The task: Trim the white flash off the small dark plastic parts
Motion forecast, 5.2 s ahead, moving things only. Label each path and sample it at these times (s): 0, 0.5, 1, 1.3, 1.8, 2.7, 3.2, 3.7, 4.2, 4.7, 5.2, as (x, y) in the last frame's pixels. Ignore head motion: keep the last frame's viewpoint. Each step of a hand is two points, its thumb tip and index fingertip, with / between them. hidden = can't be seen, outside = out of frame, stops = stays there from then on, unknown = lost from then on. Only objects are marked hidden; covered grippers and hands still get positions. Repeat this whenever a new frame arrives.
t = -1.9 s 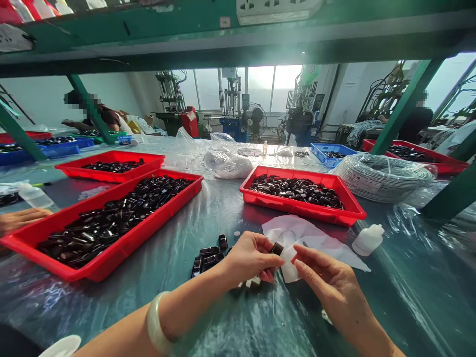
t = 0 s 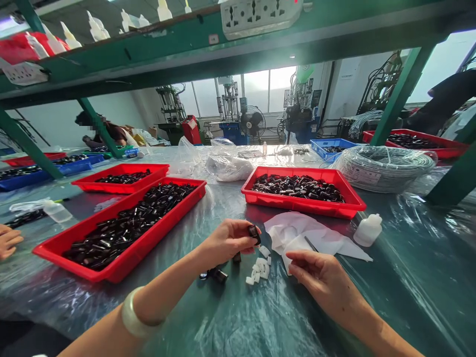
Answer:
small dark plastic part: (254, 234) (270, 241) (270, 249) (269, 245) (273, 252) (288, 272) (289, 275) (288, 275) (287, 275) (288, 277) (289, 279)
small white squeeze bottle: (368, 230) (368, 230) (368, 230) (368, 230) (353, 234) (317, 243) (313, 246) (311, 248) stops
left hand: (260, 241)/(263, 242) (280, 257)/(281, 252) (279, 238)/(284, 257) (282, 251)/(283, 258) (285, 262)/(288, 265) (297, 287)/(305, 290) (298, 290)/(304, 296) (297, 289)/(302, 296) (297, 288)/(302, 296) (295, 290)/(300, 304) (296, 296)/(300, 288)
right hand: (289, 266)/(281, 258) (295, 259)/(287, 252) (306, 248)/(300, 240) (354, 211)/(412, 194) unknown

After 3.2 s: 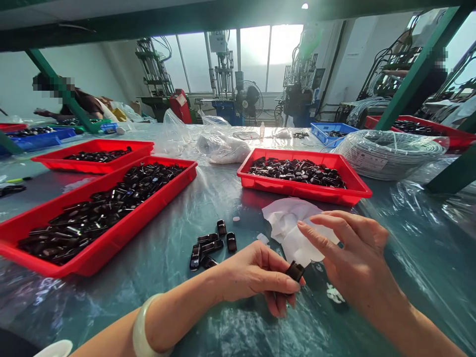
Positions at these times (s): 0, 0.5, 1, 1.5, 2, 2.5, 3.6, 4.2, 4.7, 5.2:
small white squeeze bottle: (324, 237) (322, 240) (321, 241) (322, 241) (323, 243) (323, 241) (321, 241) (322, 242) (364, 209) (369, 214)
left hand: (304, 287)/(308, 291) (303, 286)/(306, 291) (303, 285)/(307, 292) (301, 287)/(305, 301) (304, 296)/(305, 283) (308, 304)/(293, 281) (307, 300)/(290, 280) (307, 299)/(291, 281) (305, 292)/(296, 277) (305, 294)/(295, 278)
right hand: (333, 238)/(300, 228) (333, 238)/(302, 232) (328, 237)/(302, 234) (327, 238)/(303, 238) (325, 238)/(301, 237) (331, 236)/(303, 231) (326, 237)/(303, 236) (331, 238)/(302, 236) (345, 210)/(354, 211) (353, 207)/(369, 196)

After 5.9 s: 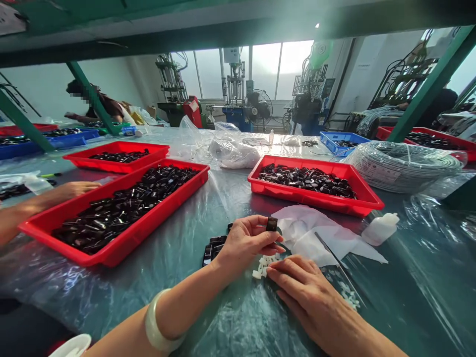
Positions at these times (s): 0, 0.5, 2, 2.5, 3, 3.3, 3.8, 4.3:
small dark plastic part: (271, 226) (277, 233) (297, 262) (297, 262) (297, 258) (296, 263) (303, 275) (301, 271)
left hand: (284, 231)/(278, 228) (290, 239)/(285, 237) (311, 278)/(311, 272) (309, 278)/(311, 276) (311, 270)/(308, 268) (311, 278)/(304, 275) (315, 295)/(310, 286) (313, 293)/(311, 282)
right hand: (280, 290)/(264, 287) (286, 276)/(279, 287) (304, 265)/(299, 253) (303, 263)/(298, 255) (321, 254)/(314, 259) (335, 274)/(334, 285) (312, 262)/(314, 268) (310, 264)/(303, 268)

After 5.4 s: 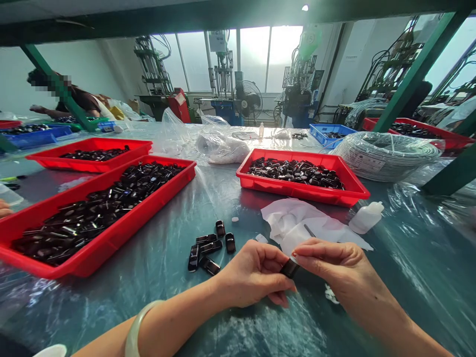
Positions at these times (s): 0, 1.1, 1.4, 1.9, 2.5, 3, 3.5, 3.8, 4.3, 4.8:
small dark plastic part: (290, 268) (286, 261) (285, 261) (283, 256) (286, 186) hidden hidden hidden hidden hidden
small dark plastic part: (230, 243) (230, 243) (230, 243) (230, 243) (230, 243) (230, 243) (256, 226) (284, 234) (282, 248) (285, 251)
small white squeeze bottle: (366, 218) (366, 218) (366, 218) (366, 218) (366, 218) (366, 218) (366, 218) (366, 218) (366, 218) (347, 223)
left hand: (304, 287)/(300, 278) (301, 274)/(298, 268) (297, 276)/(297, 272) (294, 269)/(295, 265) (294, 193)/(293, 194) (243, 214)/(253, 217) (263, 233)/(264, 239) (287, 219)/(292, 239) (283, 227)/(293, 254) (295, 259)/(296, 260)
right hand: (296, 257)/(294, 257) (293, 262)/(284, 249) (292, 265)/(283, 251) (290, 265)/(281, 251) (289, 254)/(280, 242) (290, 258)/(278, 250) (289, 258)/(279, 251) (289, 256)/(278, 261) (331, 224)/(340, 202) unknown

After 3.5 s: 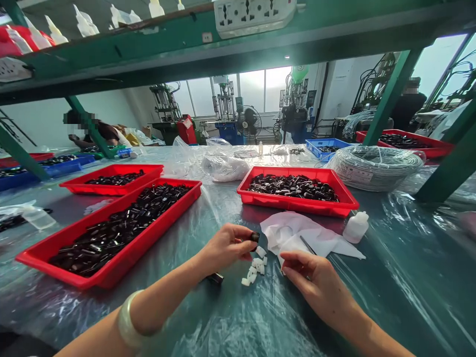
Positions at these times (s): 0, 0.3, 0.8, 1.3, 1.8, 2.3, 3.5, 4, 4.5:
small dark plastic part: (254, 238) (277, 244) (276, 257) (278, 259) (285, 271) (287, 273) (288, 278) stops
small white squeeze bottle: (356, 227) (356, 227) (356, 227) (337, 232) (317, 238) (311, 247) stops
left hand: (260, 244)/(262, 250) (279, 230)/(285, 248) (276, 237)/(287, 262) (286, 265)/(289, 267) (292, 281)/(298, 284) (294, 283)/(299, 291) (293, 289)/(300, 294) (293, 291)/(299, 295) (293, 294)/(299, 296)
right hand: (284, 266)/(276, 261) (283, 264)/(274, 269) (320, 235)/(326, 214) unknown

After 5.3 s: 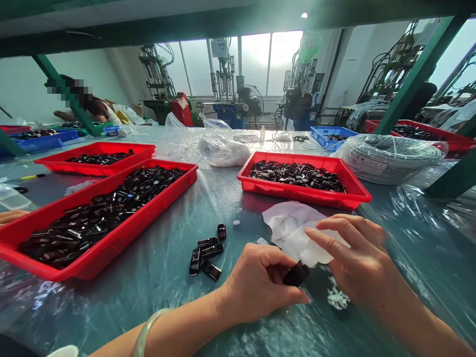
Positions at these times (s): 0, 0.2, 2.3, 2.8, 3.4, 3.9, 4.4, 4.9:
small dark plastic part: (297, 275) (296, 272) (288, 256) (263, 226) (267, 231) (275, 244) (280, 254) (287, 266)
small white squeeze bottle: (326, 245) (325, 245) hidden (365, 225) stops
left hand: (317, 307)/(300, 282) (314, 300)/(299, 280) (302, 271)/(304, 266) (280, 236)/(279, 233) (281, 239)/(282, 239) (292, 253)/(292, 247) (294, 258)/(297, 259) (298, 281)/(298, 287)

